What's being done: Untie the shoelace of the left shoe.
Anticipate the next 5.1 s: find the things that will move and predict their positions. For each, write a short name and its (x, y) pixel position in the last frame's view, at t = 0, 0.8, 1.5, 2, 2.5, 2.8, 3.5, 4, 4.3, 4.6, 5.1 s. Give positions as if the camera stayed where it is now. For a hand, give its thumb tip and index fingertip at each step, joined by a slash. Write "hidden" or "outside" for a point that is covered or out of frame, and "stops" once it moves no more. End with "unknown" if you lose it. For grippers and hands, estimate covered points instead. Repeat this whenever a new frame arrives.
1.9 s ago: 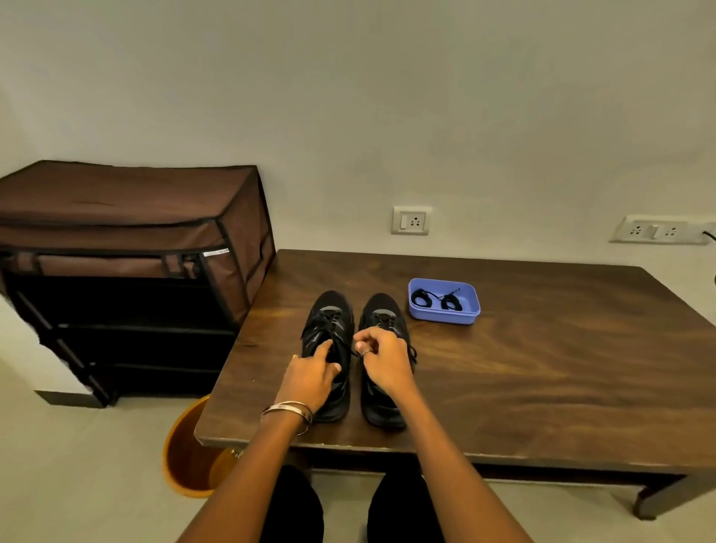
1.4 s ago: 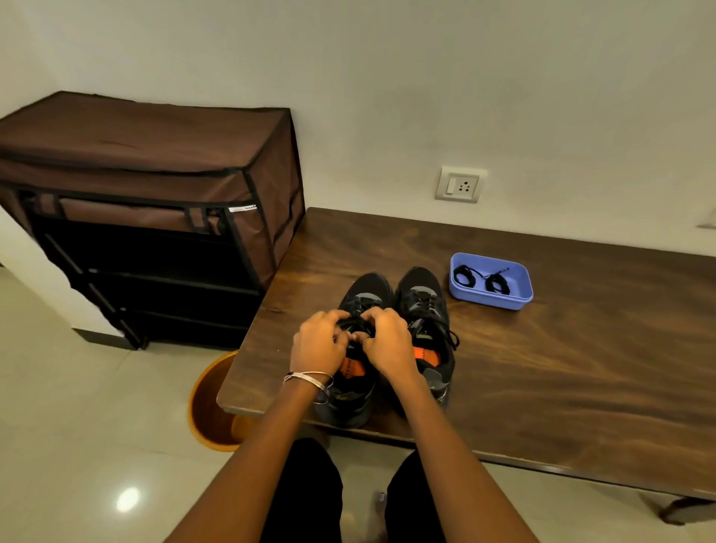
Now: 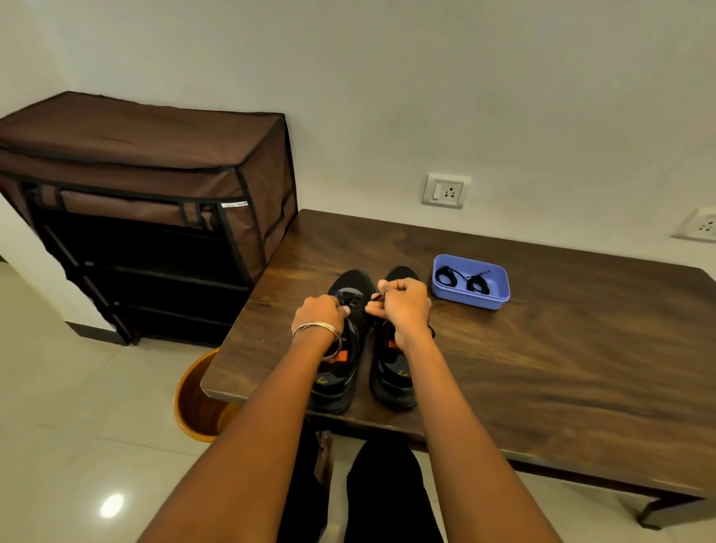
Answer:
black shoelace: (358, 302) (344, 307) (345, 303) (347, 299) (345, 300) (348, 295) (349, 299) (338, 301) (339, 306) (342, 305) (348, 317)
left hand: (345, 306)/(334, 312) (343, 301)/(342, 306) (339, 288)/(339, 292) (345, 309)/(348, 294) (320, 294)/(322, 289) (335, 290)/(324, 306) (342, 308)/(342, 300) (303, 269)/(311, 264) (299, 269)/(283, 249) (322, 288)/(320, 277) (344, 328)/(353, 305)
right hand: (385, 287)/(382, 291) (343, 313)/(349, 312) (353, 305)/(348, 311) (354, 305)/(352, 312) (365, 308)/(361, 307) (364, 277)/(359, 271) (349, 318)/(349, 299) (368, 292)/(360, 271) (405, 267)/(412, 242) (368, 293)/(374, 252) (355, 330)/(363, 309)

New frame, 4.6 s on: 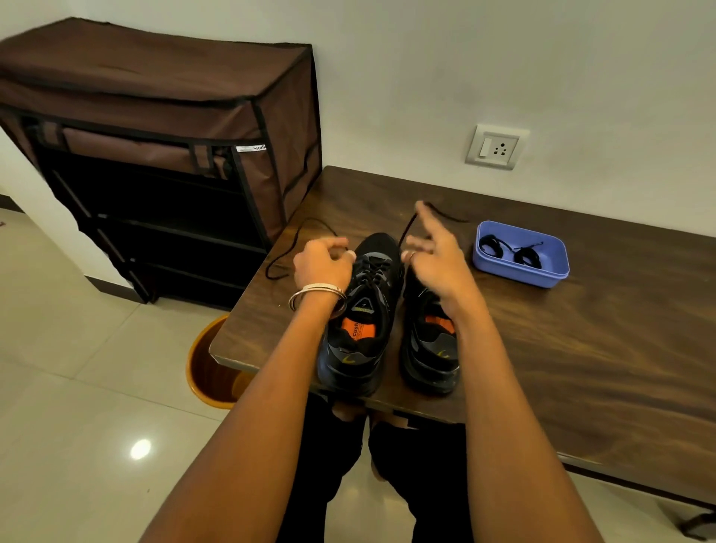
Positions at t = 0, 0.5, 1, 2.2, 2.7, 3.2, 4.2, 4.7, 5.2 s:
black shoelace: (371, 269) (377, 283) (380, 277) (369, 275) (377, 276) (368, 277) (358, 279) (365, 280) (354, 277)
left hand: (349, 247)/(347, 234) (372, 296)/(383, 270) (371, 273)/(363, 274) (366, 251)/(363, 251) (371, 273)/(374, 276) (378, 275)/(379, 267) (323, 263)/(327, 263) (362, 293)/(357, 275) (352, 298)/(341, 273)
right hand: (405, 256)/(414, 206) (385, 299)/(396, 276) (384, 301)/(402, 281) (373, 300)/(397, 295) (376, 297)/(397, 295) (379, 295)/(399, 291) (375, 302)/(393, 298) (374, 292)/(367, 272) (373, 279)/(373, 276)

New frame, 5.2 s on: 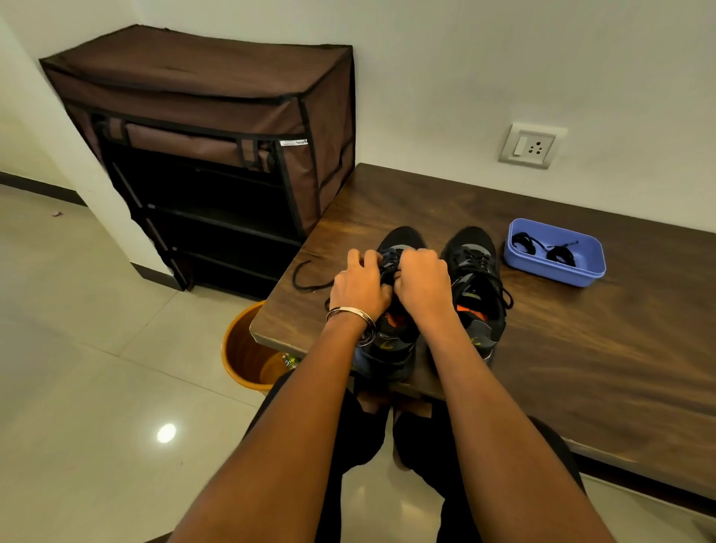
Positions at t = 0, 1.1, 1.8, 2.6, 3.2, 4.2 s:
black shoelace: (389, 265) (409, 268) (416, 269) (413, 264) (411, 262) (412, 271)
left hand: (386, 286)/(375, 262) (387, 288)/(374, 261) (386, 288)/(376, 260) (384, 287)/(376, 263) (396, 273)/(388, 253) (410, 266)/(401, 258)
right hand: (408, 268)/(407, 265) (442, 254)/(444, 246) (466, 227)/(459, 228) (446, 251)/(441, 249) (432, 256)/(446, 258) (417, 283)/(423, 284)

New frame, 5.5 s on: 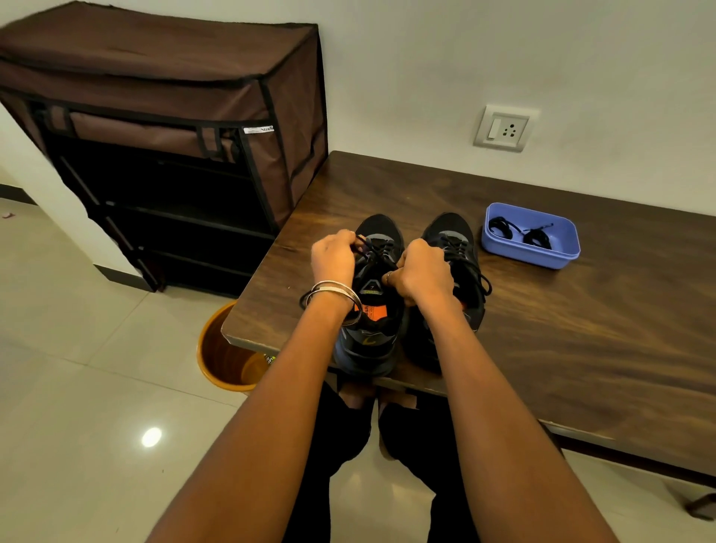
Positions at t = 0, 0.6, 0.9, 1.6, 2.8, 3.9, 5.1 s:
left hand: (350, 237)/(359, 242) (379, 256)/(379, 254) (351, 223)/(358, 227) (379, 252)/(377, 250) (340, 247)/(349, 250) (363, 268)/(360, 246) (362, 285)/(341, 268)
right hand: (382, 274)/(400, 267) (383, 277)/(399, 268) (384, 279)/(399, 268) (384, 280)/(399, 274) (383, 282)/(399, 278) (381, 271)/(371, 253) (379, 268)/(379, 259)

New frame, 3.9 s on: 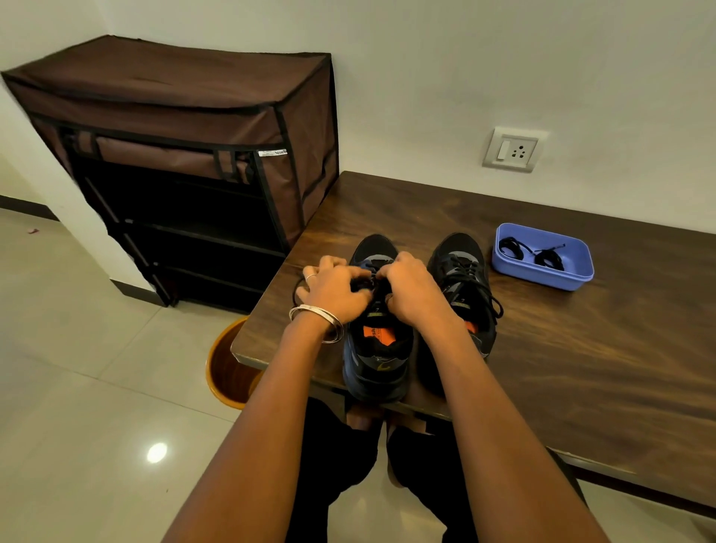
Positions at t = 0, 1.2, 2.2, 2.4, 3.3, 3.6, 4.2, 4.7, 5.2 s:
black shoelace: (373, 278) (374, 280) (377, 279) (387, 274) (382, 271) (387, 276) (380, 275) (395, 271) (396, 277)
black sneaker with orange insole: (377, 318) (380, 319) (383, 320) (383, 319) (382, 318) (383, 319) (382, 318) (389, 320) (393, 320)
left hand: (372, 289)/(369, 266) (371, 305)/(350, 287) (368, 304)/(348, 287) (367, 305)/(349, 287) (365, 305)/(348, 286) (366, 305)/(348, 285) (368, 304)/(347, 285) (375, 307)/(355, 286) (382, 309)/(361, 286)
right hand: (390, 291)/(380, 273) (388, 288)/(388, 279) (384, 281)/(387, 293) (408, 262)/(402, 254) (414, 259)/(407, 266) (430, 237)/(434, 239) (391, 278)/(391, 283) (420, 258)/(411, 257) (464, 262)/(466, 251)

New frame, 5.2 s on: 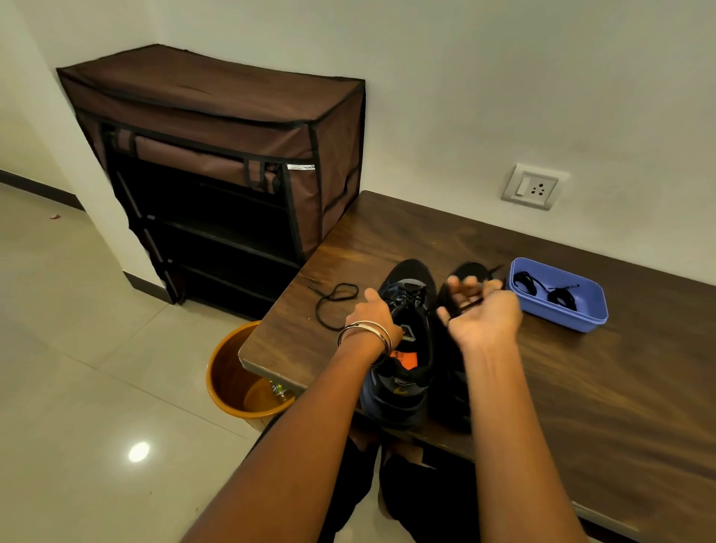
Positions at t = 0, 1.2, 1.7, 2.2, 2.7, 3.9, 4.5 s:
black shoelace: (412, 300) (423, 298) (420, 300) (404, 295) (413, 298) (416, 296) (395, 292)
left hand: (393, 330)/(374, 305) (410, 304)/(408, 294) (413, 301)/(412, 288) (403, 289)/(404, 287) (406, 294)/(408, 287) (412, 295)/(408, 296) (392, 268)/(391, 271)
right hand: (480, 292)/(484, 282) (454, 298)/(446, 289) (418, 319)/(427, 311) (418, 321)/(436, 320) (423, 323)/(431, 319) (420, 327)/(431, 325) (421, 326)/(434, 325)

